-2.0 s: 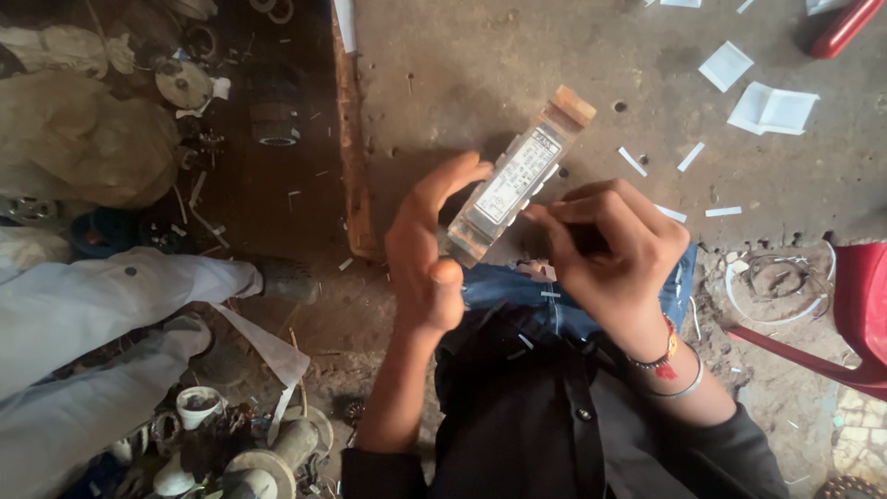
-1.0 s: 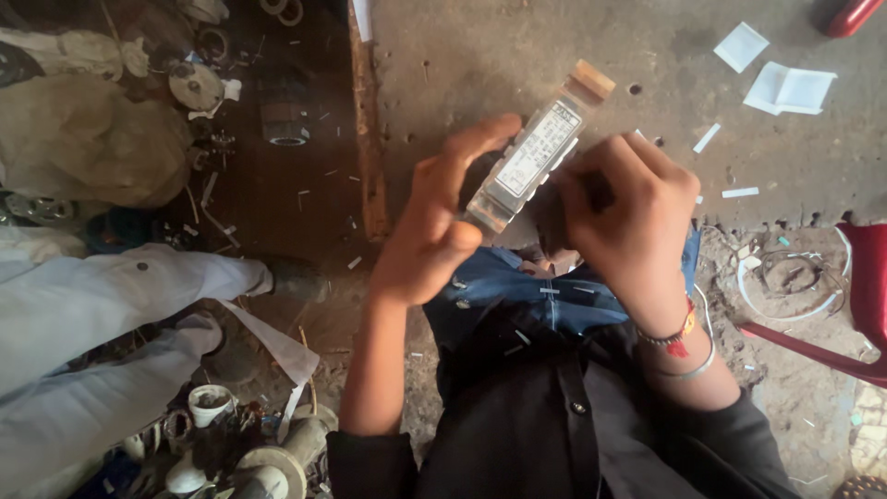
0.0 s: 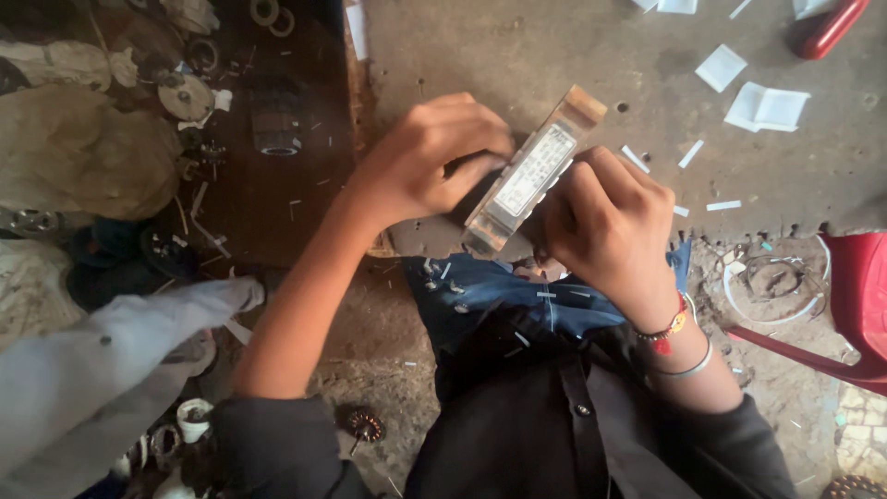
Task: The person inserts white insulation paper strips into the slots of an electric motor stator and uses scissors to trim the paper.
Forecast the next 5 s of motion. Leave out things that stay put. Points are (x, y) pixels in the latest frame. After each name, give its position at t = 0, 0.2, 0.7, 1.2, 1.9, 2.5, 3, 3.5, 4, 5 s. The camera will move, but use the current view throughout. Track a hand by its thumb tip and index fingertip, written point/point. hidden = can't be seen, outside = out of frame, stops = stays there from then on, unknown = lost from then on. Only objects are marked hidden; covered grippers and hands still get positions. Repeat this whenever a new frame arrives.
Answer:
large metal scissors: hidden hidden hidden outside outside (697, 356) (700, 363) (713, 368) (691, 356) outside
white insulation paper piece: (782, 109) (782, 109) (782, 109) (782, 109) (842, 192) (692, 223) (703, 253) (675, 250) (690, 240) (666, 244)
left hand: (495, 162)/(502, 155) (491, 154)/(502, 144) (450, 57)/(450, 30) (751, 283)/(815, 253) (803, 206)/(836, 187) (668, 217)/(686, 196) (680, 254)/(691, 239) (675, 230)/(672, 204) (669, 236)/(683, 217) (656, 249)/(666, 230)
right hand: (558, 193)/(573, 200) (556, 193)/(567, 197) (818, 194)/(819, 156) (833, 257)/outside (786, 310)/(790, 314) (688, 430)/(634, 389) (675, 424)/(642, 390) (659, 414)/(654, 382) (668, 420)/(639, 389) (844, 286)/outside

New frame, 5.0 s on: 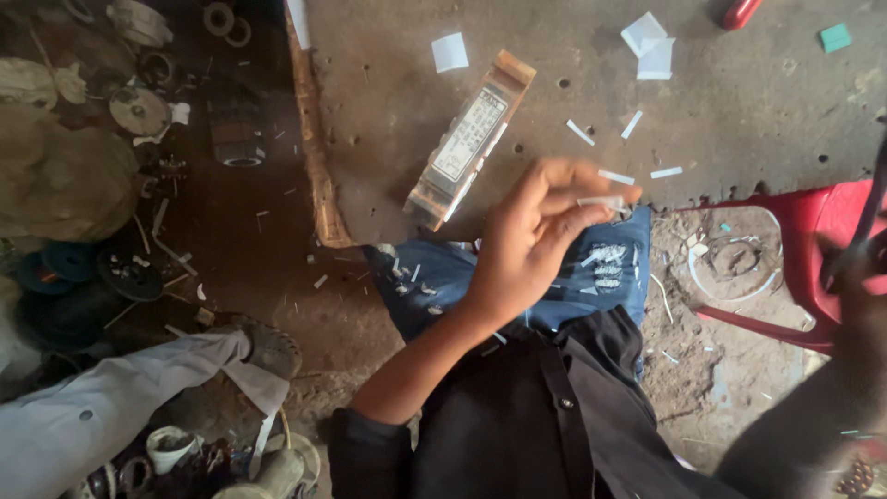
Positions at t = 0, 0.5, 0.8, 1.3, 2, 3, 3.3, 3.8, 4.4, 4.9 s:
metal motor stator with label: (470, 139) (470, 139) (470, 139) (470, 139) (470, 139) (479, 134) (479, 139) (477, 129) (453, 153) (432, 142)
large metal scissors: (865, 229) (824, 152) stops
white insulation paper piece: (601, 204) (602, 245) (588, 266) (547, 266) (488, 176) hidden hidden hidden hidden hidden
left hand: (599, 214)/(606, 194) (583, 257)/(585, 253) (572, 267)/(581, 246) (555, 300)/(531, 274) (416, 99)/(437, 99) (444, 121)/(463, 117) (446, 128)/(460, 118) (443, 118)/(451, 105) (457, 132)/(464, 147) (510, 217)/(494, 195)
right hand: (786, 243)/(830, 224) (622, 256)/(623, 250) (612, 264)/(609, 264) (564, 274)/(565, 254) (503, 165)/(517, 156) (521, 144)/(526, 144) (529, 146)/(530, 143) (525, 140)/(531, 146) (590, 106)/(602, 58) (710, 172)/(704, 135)

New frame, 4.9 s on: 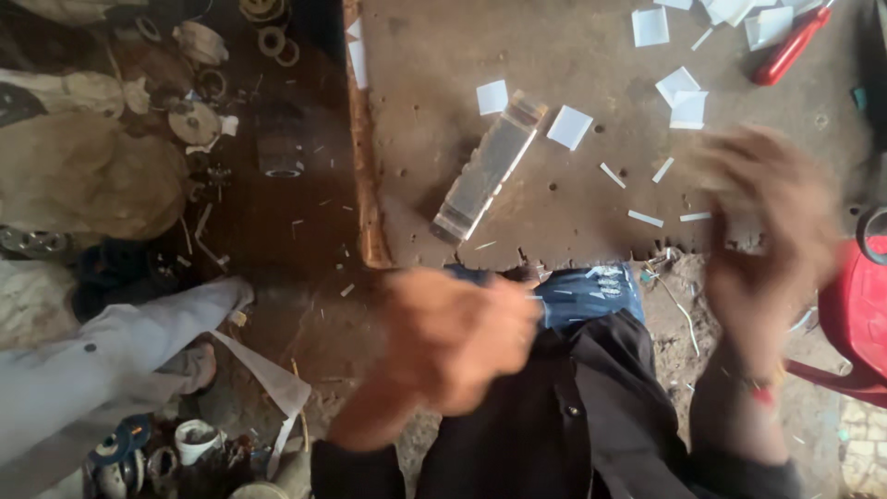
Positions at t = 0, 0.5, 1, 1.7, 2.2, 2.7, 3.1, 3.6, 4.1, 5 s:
large metal scissors: (873, 208) (879, 227) (638, 307) (640, 303) (657, 317) (640, 301) (639, 295) (768, 163) (757, 125) (757, 125)
white insulation paper piece: (570, 128) (595, 154) (610, 170) (630, 201) (594, 174) (623, 201) (630, 206) (625, 181) (643, 256) (525, 227)
left hand: (529, 233)/(516, 212) (612, 160)/(628, 118) (597, 169)/(613, 152) (618, 199)/(630, 176) (603, 181)/(606, 161) (611, 198)/(624, 178) (615, 207)/(628, 184) (600, 188)/(603, 182) (601, 279)/(614, 261) (497, 283)/(474, 257)
right hand: (721, 206)/(715, 172) (815, 279)/(844, 275) (659, 380)/(611, 347) (613, 360)/(613, 346) (642, 378)/(618, 345) (638, 368)/(606, 341) (619, 367)/(612, 348) (774, 250)/(788, 209) (646, 262)/(654, 255) (535, 244)/(545, 221)

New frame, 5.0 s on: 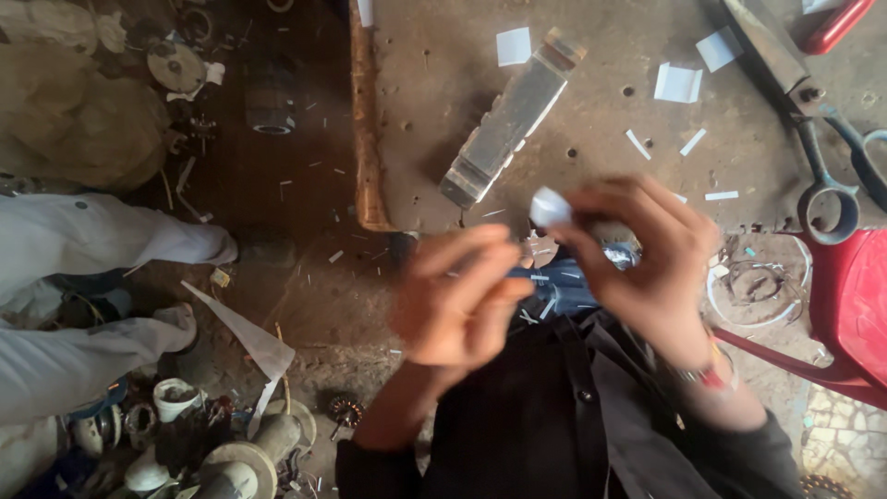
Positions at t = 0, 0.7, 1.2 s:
left hand: (520, 268)/(498, 239) (463, 223)/(460, 141) (471, 226)/(462, 144)
right hand: (559, 227)/(573, 202) (523, 182)/(527, 174) (512, 179)/(534, 178)

